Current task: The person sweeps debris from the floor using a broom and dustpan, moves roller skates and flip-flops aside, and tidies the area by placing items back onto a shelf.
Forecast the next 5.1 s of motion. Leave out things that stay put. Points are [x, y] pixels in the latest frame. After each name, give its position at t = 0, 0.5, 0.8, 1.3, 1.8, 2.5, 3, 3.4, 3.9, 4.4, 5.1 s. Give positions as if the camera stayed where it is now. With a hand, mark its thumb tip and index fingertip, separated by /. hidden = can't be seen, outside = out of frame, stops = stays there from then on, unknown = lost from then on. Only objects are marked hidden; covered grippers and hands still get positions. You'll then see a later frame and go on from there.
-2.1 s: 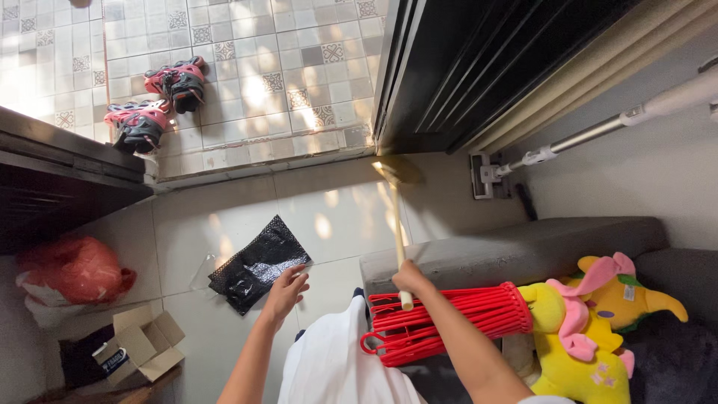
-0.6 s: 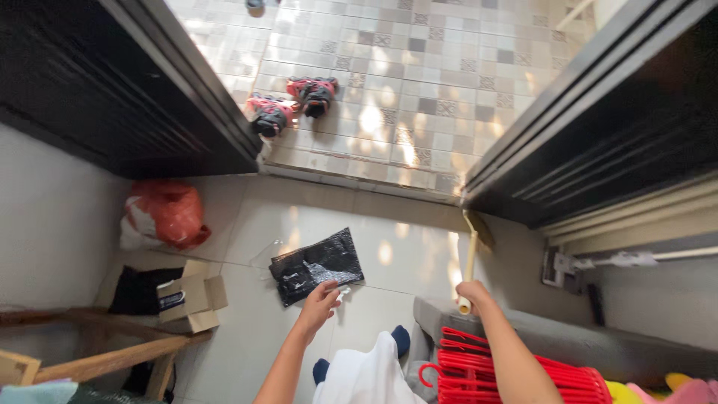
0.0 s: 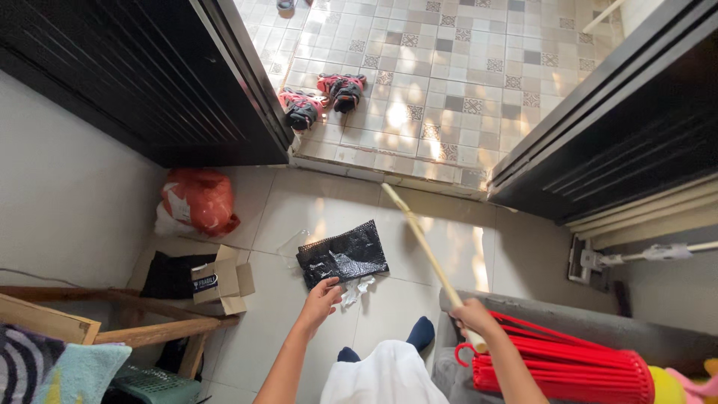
straw broom with pale yellow handle: [426, 249] [434, 290] [391, 289] outside [351, 349] [277, 306] [227, 287] [257, 223] [156, 236] [178, 240] [125, 268]
open cardboard box: [222, 281] [222, 281] [222, 281] [222, 281] [222, 281] [222, 281] [222, 281] [222, 281] [222, 281] [226, 282] [280, 283]
large black plastic mailer: [342, 255] [342, 255] [342, 255] [342, 255] [324, 295] [360, 210] stops
small black plastic wrapper: [172, 275] [172, 275] [172, 275] [172, 275] [172, 275] [172, 275] [172, 275] [172, 275] [172, 275] [180, 272] [295, 228]
crumpled white paper: [356, 291] [356, 291] [356, 291] [356, 291] [336, 334] [354, 255] stops
left hand: [338, 288]/[339, 280] [320, 320]/[321, 309] [312, 332]/[313, 321] [273, 381]/[272, 372] outside [173, 380]/[186, 373] [176, 336]/[185, 332] [152, 289]/[161, 287] [124, 288]/[138, 286] [150, 309]/[163, 308] [178, 310]/[183, 308]
right hand: [450, 312]/[452, 316] [420, 311]/[425, 312] [398, 339]/[402, 342] outside [396, 386]/[402, 389] [314, 323]/[314, 328] [267, 305]/[265, 310] [286, 243]/[293, 244] [197, 235]/[202, 240] [210, 228]/[214, 239] [164, 266]/[165, 277]

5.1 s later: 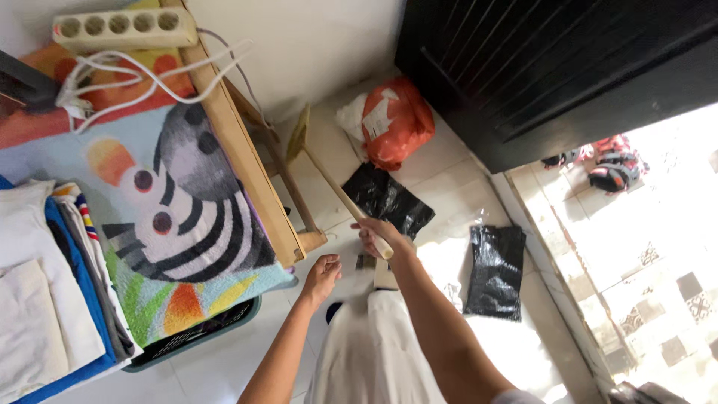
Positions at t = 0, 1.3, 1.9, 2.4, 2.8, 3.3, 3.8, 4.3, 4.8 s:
straw broom with pale yellow handle: [337, 189] [438, 267] [429, 262] [332, 194] [369, 249] [387, 285] [450, 354] [402, 285] [344, 242]
open cardboard box: [379, 269] [379, 269] [392, 262] [343, 299] [342, 313] [368, 337] [381, 340] [193, 190] [187, 178]
left hand: [340, 266]/[340, 261] [359, 285]/[361, 271] [369, 272]/[368, 272] [322, 300]/[319, 295] [324, 317]/[319, 312] [332, 331]/[328, 328] [329, 317]/[328, 317] [192, 262]/[177, 259] [214, 262]/[212, 247]
right hand: [366, 223]/[357, 231] [434, 308]/[433, 310] [445, 334]/[450, 336] [360, 240]/[364, 237] [409, 302]/[415, 300] [430, 346]/[429, 335] [459, 384]/[457, 383] [430, 327]/[430, 336] [370, 254]/[372, 258]

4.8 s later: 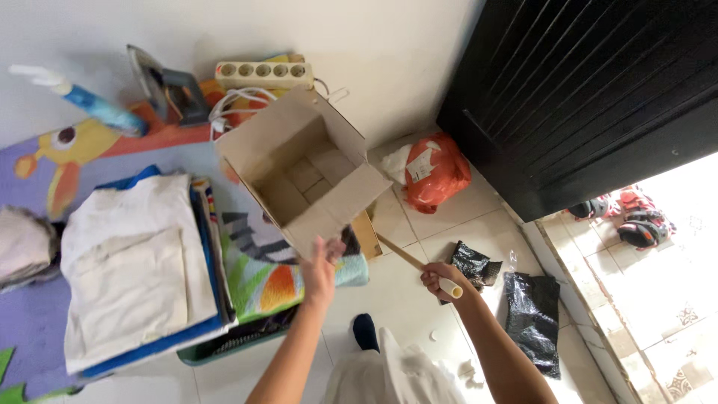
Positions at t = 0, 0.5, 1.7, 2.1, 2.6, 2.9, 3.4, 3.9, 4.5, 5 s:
straw broom with pale yellow handle: [402, 254] [380, 177] [504, 200] [494, 221] [491, 183] [527, 214] [554, 290] [508, 274] [617, 387] outside
open cardboard box: [301, 174] [303, 173] [233, 201] stops
small black plastic wrapper: [473, 267] [473, 267] [473, 267] [473, 267] [473, 267] [473, 267] [473, 267] [473, 267] [562, 312] [535, 315]
red and white plastic bag: [430, 171] [430, 171] [430, 171] [397, 167] stops
left hand: [315, 240]/[306, 234] [377, 212]/[381, 207] [451, 200]/[453, 193] [460, 194]/[462, 188] [453, 182]/[454, 177] [467, 175]/[469, 173] [500, 192]/[504, 190] [509, 220]/[512, 218] [531, 302]/[534, 296] [524, 311]/[525, 304]
right hand: [425, 265]/[427, 269] [399, 194]/[400, 200] [506, 247]/[506, 241] [528, 262]/[519, 252] [506, 218]/[504, 219] [538, 251]/[533, 251] [549, 341]/[548, 346] [510, 316]/[505, 315] outside outside

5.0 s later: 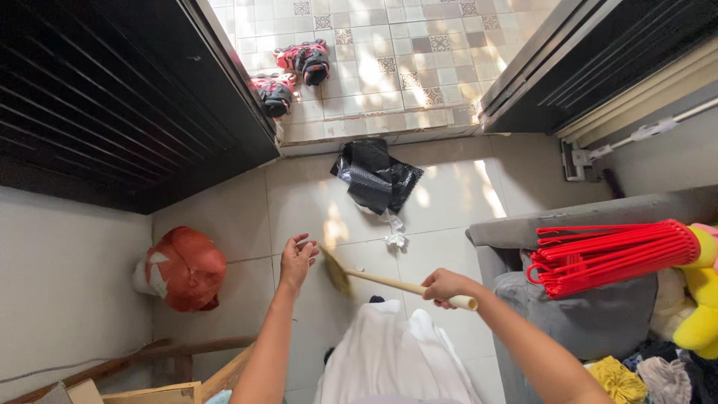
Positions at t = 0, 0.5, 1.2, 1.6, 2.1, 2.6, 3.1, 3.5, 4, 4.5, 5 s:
straw broom with pale yellow handle: [387, 282] [392, 243] [366, 65] [401, 20] outside outside outside outside outside outside outside
left hand: [309, 244]/[308, 236] [313, 233]/[311, 225] [290, 114]/[291, 109] [285, 52]/[286, 49] outside outside outside outside outside outside outside
right hand: [427, 297]/[421, 292] [427, 270]/[423, 261] [404, 58]/[388, 61] outside outside outside outside outside outside outside outside

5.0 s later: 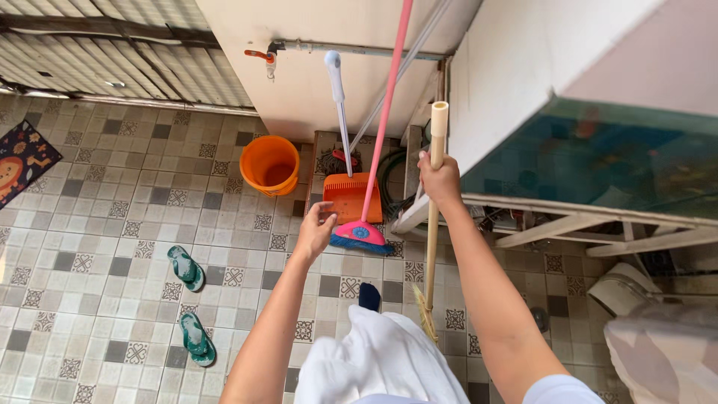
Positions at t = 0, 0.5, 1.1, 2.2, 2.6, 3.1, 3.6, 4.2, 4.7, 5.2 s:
straw broom with pale yellow handle: [432, 230] [402, 146] [385, 134] [404, 241] outside outside outside outside outside outside
orange long-handled dustpan: [350, 195] [350, 195] [349, 198] [279, 212] [352, 258] outside outside outside outside outside
pink broom with blue bristles: [383, 129] [383, 129] [383, 81] [404, 77] [404, 77] hidden hidden hidden hidden hidden
left hand: [335, 217]/[331, 204] [334, 132]/[326, 117] [345, 94]/[338, 98] [379, 171]/[373, 167] [493, 368]/[493, 359] outside outside outside outside unknown
right hand: [421, 154]/[421, 168] [391, 91]/[402, 89] [393, 82]/[395, 87] [413, 197]/[416, 196] outside outside outside outside outside outside

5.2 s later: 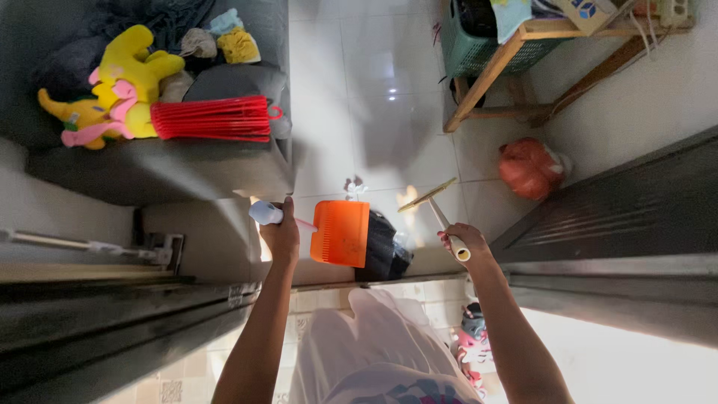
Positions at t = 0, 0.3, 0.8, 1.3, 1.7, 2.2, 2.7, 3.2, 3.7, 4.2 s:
straw broom with pale yellow handle: [441, 218] [445, 170] [436, 112] [484, 75] [470, 90] [440, 116] [516, 143] [454, 193] [416, 171] [394, 154]
orange long-handled dustpan: [339, 232] [355, 159] [369, 52] [417, 4] [446, 11] [457, 57] [485, 96] [483, 113] [478, 131] [459, 129]
left hand: [288, 200]/[287, 211] [296, 120]/[297, 126] [321, 13]/[319, 14] outside outside [481, 29]/[475, 28] [499, 58]/[493, 58] [511, 84]/[505, 81] [512, 108]/[506, 104] [495, 123]/[494, 119]
right hand: [446, 230]/[448, 230] [448, 177]/[448, 181] [443, 115]/[444, 119] [476, 82]/[476, 85] [464, 102]/[459, 101] [419, 115]/[418, 116] [494, 143]/[491, 142] [421, 192]/[419, 187] [384, 155]/[382, 150] [363, 127]/[362, 121]

